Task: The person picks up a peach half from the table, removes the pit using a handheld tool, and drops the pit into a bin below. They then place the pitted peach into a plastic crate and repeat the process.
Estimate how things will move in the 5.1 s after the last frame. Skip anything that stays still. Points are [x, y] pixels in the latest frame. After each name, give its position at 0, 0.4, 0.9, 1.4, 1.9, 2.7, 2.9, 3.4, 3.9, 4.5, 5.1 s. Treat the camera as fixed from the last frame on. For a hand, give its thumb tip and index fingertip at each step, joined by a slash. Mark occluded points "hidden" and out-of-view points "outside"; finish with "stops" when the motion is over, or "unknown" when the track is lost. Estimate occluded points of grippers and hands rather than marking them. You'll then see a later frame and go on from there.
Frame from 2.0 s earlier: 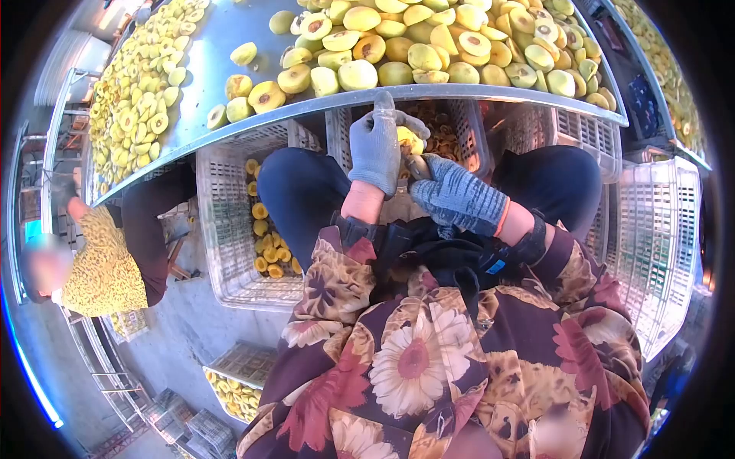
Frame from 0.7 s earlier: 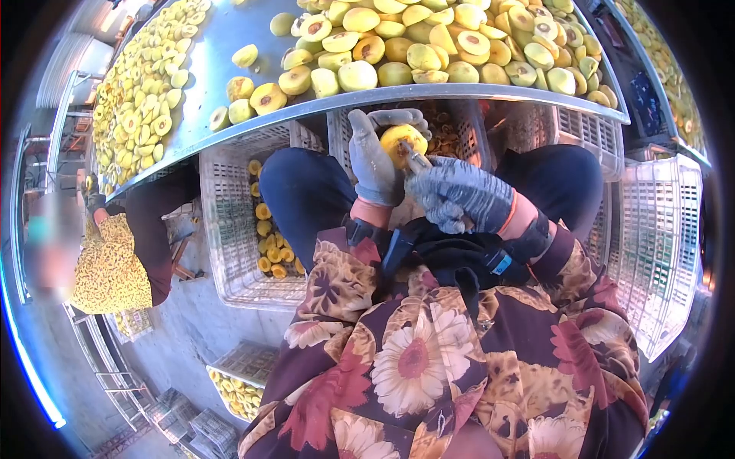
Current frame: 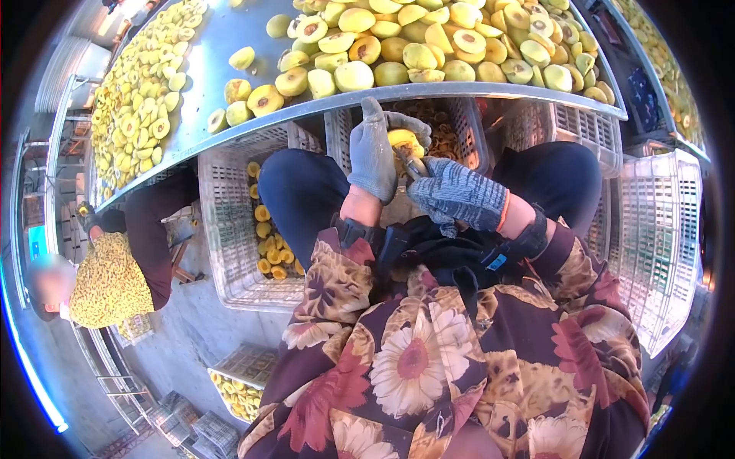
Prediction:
wooden-handled pitting tool: [413, 166] [411, 161] [418, 162] [429, 137] [450, 105] [448, 14] [440, 49] [437, 136] [407, 138] [409, 154] [404, 171]
yellow peach half: [404, 145] [405, 142] [407, 138] [352, 146] hidden hidden hidden hidden hidden hidden hidden
yellow peach half: [469, 41] [469, 41] [469, 41] [469, 41] [469, 41] [446, 38] [423, 60] [384, 120] [385, 130] [383, 139] [383, 155]
peach pit: [403, 150] [403, 149] [410, 145] [415, 133] hidden hidden hidden hidden hidden hidden hidden
peach pit: hidden hidden hidden hidden hidden hidden hidden [383, 119] [390, 126] [388, 141] [386, 158]
left hand: [365, 98]/[416, 128] [366, 94]/[418, 127] [359, 98]/[418, 120] [305, 109]/[359, 126] [268, 136]/[267, 131] [372, 112]/[377, 103] [377, 85]/[392, 71] [376, 110]/[389, 93] [388, 126]/[384, 106] [347, 111]/[385, 116] [351, 106]/[387, 132]
right hand: [408, 190]/[412, 194] [425, 176]/[416, 189] [418, 183]/[423, 164] [442, 154]/[440, 144] [455, 123]/[462, 109] [436, 33]/[441, 33] [418, 71]/[434, 65] [435, 158]/[445, 129] [406, 166]/[409, 145] [413, 179]/[416, 155] [402, 194]/[409, 172]

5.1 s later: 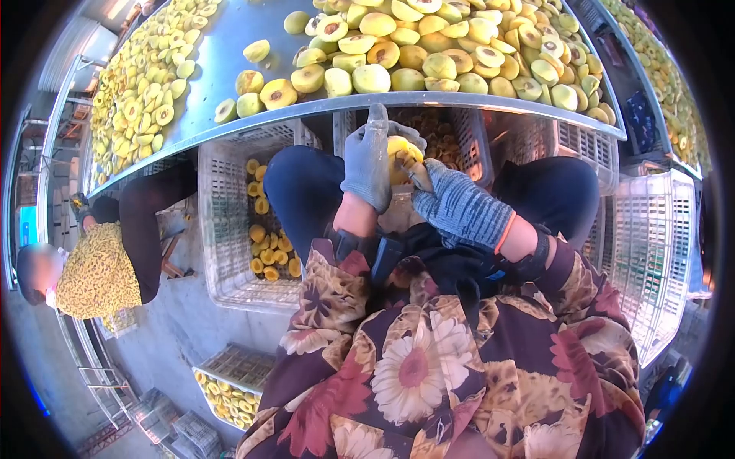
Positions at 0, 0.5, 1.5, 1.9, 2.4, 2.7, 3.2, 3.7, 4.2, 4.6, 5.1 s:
wooden-handled pitting tool: [418, 174] [415, 173] [421, 164] [442, 150] [451, 140] [464, 131] [507, 23] [487, 4] [433, 80] [412, 81] [388, 90]
yellow peach half: [401, 157] [403, 150] [411, 143] [404, 167] [353, 152] [233, 182] hidden hidden hidden hidden hidden
yellow peach half: hidden hidden hidden hidden hidden hidden hidden [478, 12] [381, 79] [363, 79] [362, 79]
peach pit: [404, 160] [403, 159] [412, 148] [428, 144] hidden hidden hidden hidden hidden hidden hidden
left hand: [375, 106]/[407, 134] [373, 108]/[409, 135] [376, 100]/[411, 122] [402, 121]/[412, 129] [330, 125]/[337, 117] [217, 171]/[212, 169] [462, 113]/[463, 100] [417, 74]/[443, 85] [370, 66]/[385, 59] [368, 68]/[359, 50] [364, 62]/[372, 55]
right hand: [416, 197]/[422, 176] [411, 195]/[415, 178] [432, 177]/[436, 165] [460, 153]/[459, 145] [458, 162]/[463, 147] [466, 150]/[469, 135] [496, 37]/[509, 26] [473, 29]/[492, 3] [410, 99]/[425, 62] [391, 107]/[412, 77] [389, 110]/[393, 85]

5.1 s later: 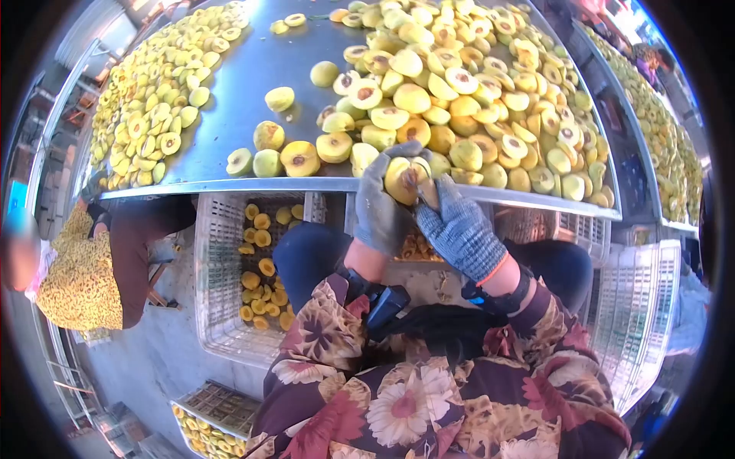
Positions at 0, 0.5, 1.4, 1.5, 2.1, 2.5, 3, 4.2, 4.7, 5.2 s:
wooden-handled pitting tool: [426, 189] [420, 185] [438, 178] [442, 178] [447, 190] [431, 193] [429, 189] [426, 210] [443, 221] [453, 247]
yellow peach half: [407, 179] [393, 183] [409, 174] [411, 176] [415, 170] [415, 173] [415, 174] [420, 189] [437, 196] [391, 197]
left hand: [414, 164]/[419, 152] [379, 163]/[401, 156] [389, 154]/[411, 147] [392, 155]/[414, 146] [395, 150]/[414, 143] [383, 146]/[420, 147] [389, 150]/[413, 149] [415, 159]/[422, 164] [416, 152]/[446, 175] [381, 170]/[387, 159]
right hand: [425, 212]/[431, 184] [412, 211]/[420, 178] [431, 200]/[431, 172] [432, 199]/[430, 174] [439, 218]/[433, 192] [427, 212]/[433, 192] [423, 214]/[423, 204] [429, 243]/[425, 230] [461, 257]/[449, 250] [459, 257]/[458, 246]

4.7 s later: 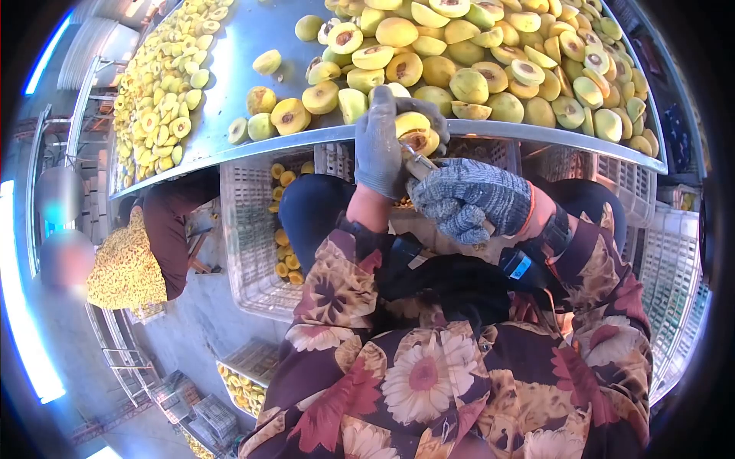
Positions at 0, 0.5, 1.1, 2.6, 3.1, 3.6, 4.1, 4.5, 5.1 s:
wooden-handled pitting tool: [417, 164] [460, 193] [428, 131] [409, 72] [413, 143] [405, 145] [400, 157] [399, 169] [397, 185]
yellow peach half: [415, 134] [351, 143] [414, 162] hidden hidden hidden hidden hidden hidden
yellow peach half: hidden hidden hidden [387, 96] [376, 137] [372, 143] [368, 150] [366, 160] [383, 161]
peach pit: hidden hidden hidden hidden [380, 139] [378, 141] [374, 148] [371, 160] [382, 168]
left hand: [377, 88]/[426, 109] [330, 116]/[342, 102] [370, 120]/[405, 115] [362, 116]/[385, 100] [391, 147]/[365, 112] [371, 137]/[374, 109] [369, 137]/[374, 124] [339, 129]/[376, 130] [353, 117]/[396, 140]
right hand: [442, 207]/[429, 198] [466, 204]/[466, 192] [426, 161]/[430, 137] [408, 101]/[429, 68] [408, 170]/[415, 136] [398, 173]/[400, 145] [397, 183]/[399, 154] [393, 197]/[393, 163] [404, 229]/[395, 215]

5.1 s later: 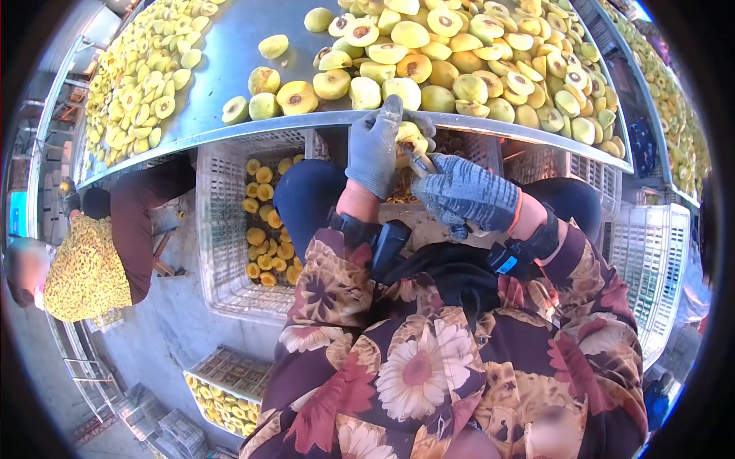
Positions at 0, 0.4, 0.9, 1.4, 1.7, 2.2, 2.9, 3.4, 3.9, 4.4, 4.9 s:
wooden-handled pitting tool: [419, 164] [425, 167] [436, 181] [487, 61] [436, 4] [442, 48] [443, 155] [433, 169] [437, 169] [430, 175] [429, 181]
yellow peach half: hidden hidden hidden hidden hidden [415, 81] [420, 144] [412, 151] [422, 148] [413, 157] [417, 160]
peach pit: [408, 147] [417, 147] [428, 172] hidden hidden hidden hidden hidden hidden hidden hidden
left hand: [389, 96]/[421, 123] [380, 93]/[431, 119] [354, 111]/[403, 110] [215, 160]/[205, 157] [294, 109]/[287, 96] [388, 88]/[408, 91] [412, 121]/[427, 107] [408, 122]/[415, 120] [380, 114]/[421, 117] [390, 125]/[409, 124] [389, 113]/[415, 126]
right hand: [424, 206]/[415, 193] [428, 192]/[426, 178] [444, 195]/[451, 181] [484, 90]/[493, 78] [422, 20]/[442, 17] [443, 67]/[452, 40] [436, 176]/[442, 149] [434, 193]/[431, 160] [426, 190]/[442, 156] [429, 201]/[428, 170] [427, 208]/[431, 179]

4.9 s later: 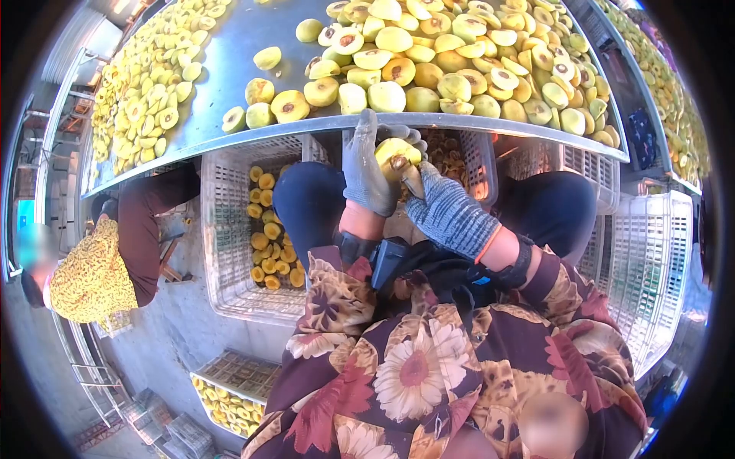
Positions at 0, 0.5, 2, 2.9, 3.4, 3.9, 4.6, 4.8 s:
wooden-handled pitting tool: [411, 178] [408, 186] [488, 142] [527, 26] [478, 94] [440, 151] [432, 171] [430, 172]
yellow peach half: hidden hidden hidden [508, 32] [444, 101] [414, 141] [411, 156] [411, 158]
left hand: [367, 115]/[393, 126] [362, 112]/[400, 132] [247, 150]/[245, 145] [422, 115]/[431, 115] [454, 117]/[426, 72] [403, 127]/[425, 109] [383, 119]/[424, 128] [371, 121]/[419, 127]
right hand: [410, 203]/[413, 176] [417, 226]/[407, 213] [488, 162]/[495, 144] [514, 33]/[519, 38] [478, 111]/[461, 116] [440, 170]/[446, 137] [430, 194]/[427, 167] [424, 196]/[425, 172]

